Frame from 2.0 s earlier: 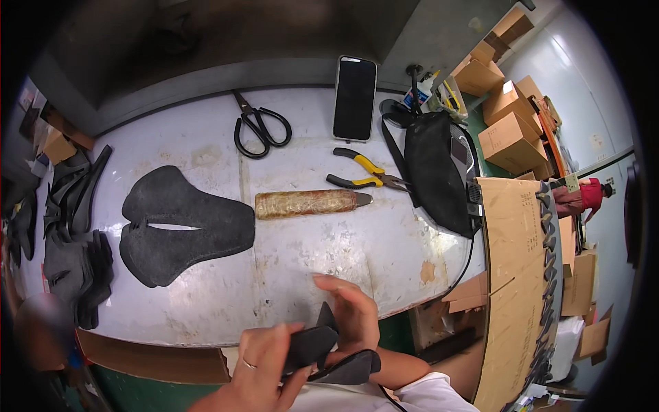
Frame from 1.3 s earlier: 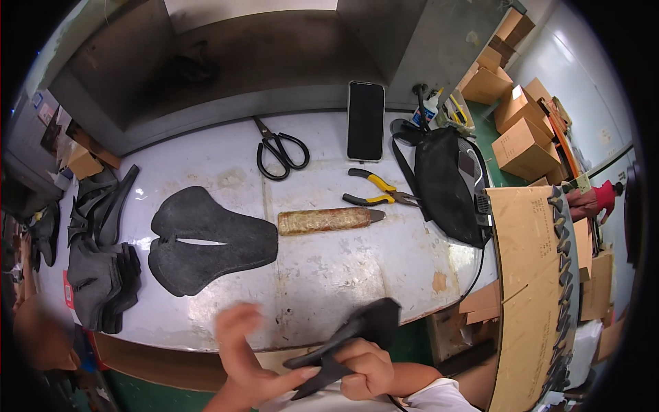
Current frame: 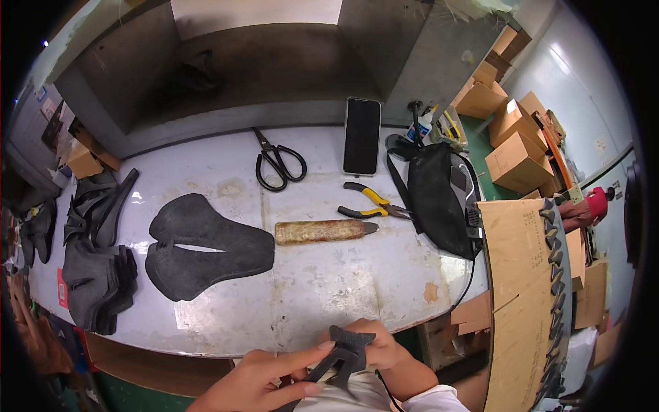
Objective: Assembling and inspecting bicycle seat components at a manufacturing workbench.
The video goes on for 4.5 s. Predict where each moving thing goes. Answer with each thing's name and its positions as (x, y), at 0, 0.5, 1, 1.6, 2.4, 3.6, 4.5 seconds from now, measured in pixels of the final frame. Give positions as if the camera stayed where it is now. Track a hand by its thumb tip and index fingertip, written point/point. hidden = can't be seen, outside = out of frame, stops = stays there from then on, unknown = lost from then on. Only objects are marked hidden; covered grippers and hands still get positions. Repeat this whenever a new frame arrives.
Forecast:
black bicycle saddle cover: (340, 360) (339, 373) (343, 375) (345, 371) (335, 352) (318, 333) (297, 304)
left hand: (318, 389)/(326, 345) (320, 385)/(331, 354) (321, 386)/(332, 355) (312, 383)/(323, 357) (307, 382)/(305, 345) (296, 363)/(280, 322) (282, 335)/(246, 295)
right hand: (352, 352)/(336, 352) (334, 360)/(336, 354) (337, 368)/(342, 356) (326, 374)/(323, 362) (327, 385)/(297, 362) (311, 383)/(290, 341) (321, 361)/(331, 390)

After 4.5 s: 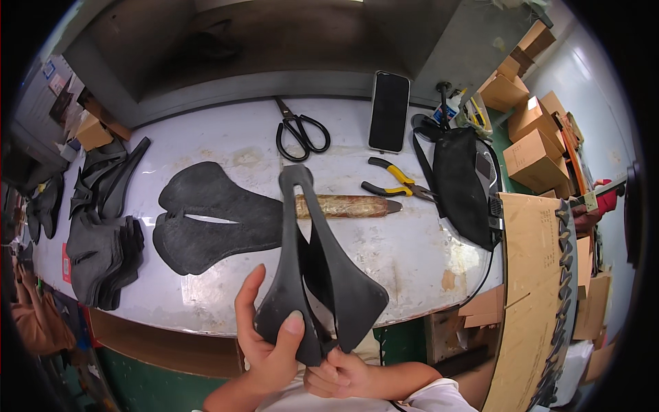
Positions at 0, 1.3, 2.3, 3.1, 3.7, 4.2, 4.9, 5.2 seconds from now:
black bicycle saddle cover: (314, 283) (284, 272) (260, 328) (275, 337) (296, 332) (298, 332) (309, 343) (261, 347)
left hand: (297, 317)/(259, 271) (284, 319)/(252, 272) (287, 341)/(280, 295) (315, 355)/(311, 327) (318, 367)/(310, 328) (330, 378)/(312, 349) (322, 389)/(325, 375) (266, 306)/(270, 317)
right hand: (335, 346)/(342, 378) (391, 331)/(367, 300) (311, 337)/(316, 312) (319, 323)/(323, 329) (324, 316)/(329, 329) (326, 338)/(339, 333) (349, 345)/(319, 351) (321, 345)/(318, 343)

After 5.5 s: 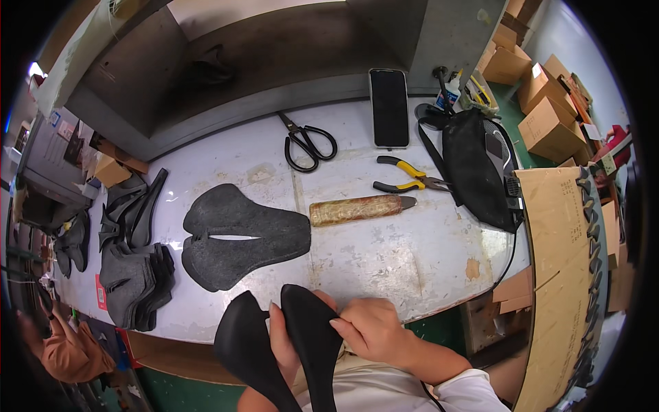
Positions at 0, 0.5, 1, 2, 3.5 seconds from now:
black bicycle saddle cover: (293, 345) (290, 346) (304, 354) (321, 339) (240, 322)
left hand: (264, 302)/(322, 310) (258, 309)/(310, 297) (269, 318)/(309, 293) (303, 347)/(309, 324) (310, 344)/(282, 306)
right hand: (334, 323)/(345, 325) (342, 321)/(341, 332) (333, 310)/(340, 310) (328, 301)/(324, 313) (336, 340)/(347, 320)

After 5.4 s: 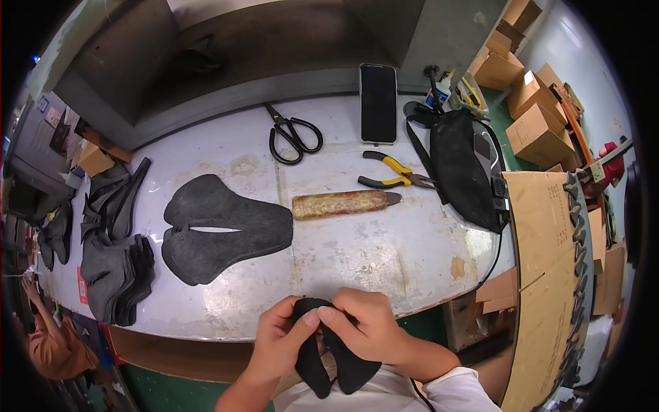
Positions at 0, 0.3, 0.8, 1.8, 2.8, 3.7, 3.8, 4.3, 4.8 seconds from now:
black bicycle saddle cover: (332, 348) (339, 351) (245, 237) (279, 24) stops
black bicycle saddle cover: (200, 58) (200, 58) (200, 58) (193, 99) (325, 359) (343, 357) (336, 357) (321, 359) (309, 350)
left hand: (313, 313)/(316, 310) (318, 309)/(326, 309) (201, 224)/(190, 205) (187, 152)/(158, 148) (327, 346)/(325, 339) (303, 325)/(310, 312) (302, 320)/(309, 307) (300, 322)/(301, 309) (276, 318)/(277, 304)
right hand: (329, 310)/(337, 319) (331, 302)/(342, 319) (403, 288)/(388, 289) (395, 287)/(389, 293) (318, 306)/(323, 324) (322, 321)/(332, 329) (321, 317)/(325, 330) (324, 361)/(331, 358) (328, 372)/(350, 366)

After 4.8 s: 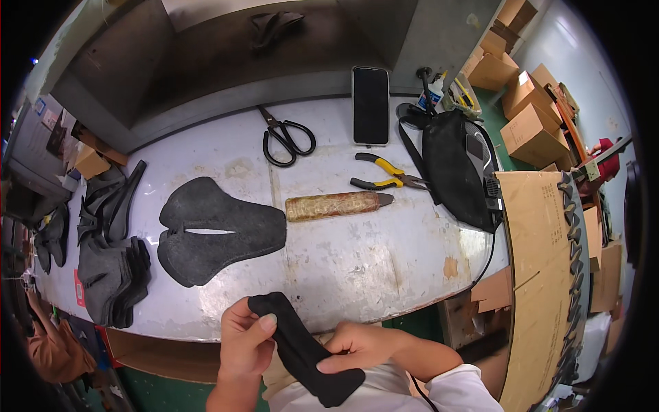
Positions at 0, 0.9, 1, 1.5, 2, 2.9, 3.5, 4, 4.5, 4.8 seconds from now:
black bicycle saddle cover: (304, 350) (317, 349) (311, 345) (309, 358) (317, 356) (281, 324) (250, 304) (267, 327) (276, 352) (278, 348)
left hand: (270, 319)/(271, 305) (294, 326)/(300, 319) (292, 330)/(295, 328) (304, 321)/(303, 333) (319, 342)/(317, 351) (305, 333)/(294, 318) (315, 345)/(307, 325) (265, 339)/(284, 317) (304, 371)/(300, 349) (303, 341)/(303, 327)
right hand: (323, 371)/(345, 365) (313, 338)/(314, 324) (314, 341)/(314, 329) (329, 332)/(315, 323) (329, 318)/(319, 309) (323, 342)/(299, 311) (331, 310)/(332, 276) (318, 333)/(321, 310) (316, 325)/(327, 346) (326, 309)/(328, 325)

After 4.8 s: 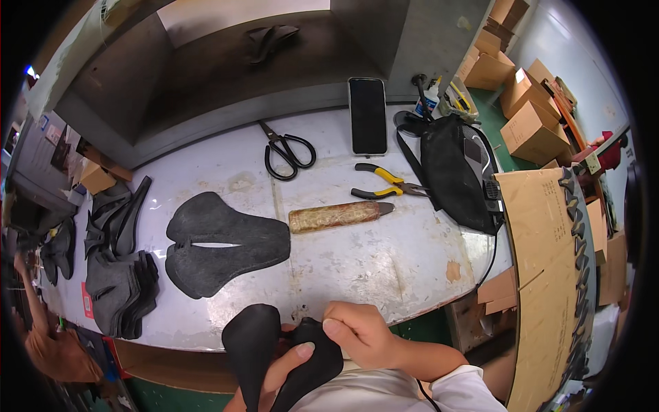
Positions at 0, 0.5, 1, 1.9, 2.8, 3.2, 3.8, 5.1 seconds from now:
black bicycle saddle cover: (283, 355) (286, 350) (288, 349) (313, 323) (333, 338) (318, 358) (323, 357) (316, 320)
left hand: (308, 348)/(308, 335) (304, 335)/(317, 324) (292, 320)/(308, 322) (265, 323)/(268, 327) (297, 333)/(299, 347) (298, 341)/(307, 349) (298, 337)/(305, 350) (332, 354)/(320, 326)
right hand: (329, 316)/(332, 332) (332, 319)/(335, 339) (328, 335)/(333, 347) (361, 319)/(363, 302) (324, 360)/(321, 329) (326, 360)/(315, 313) (328, 353)/(324, 291) (322, 308)/(327, 263)

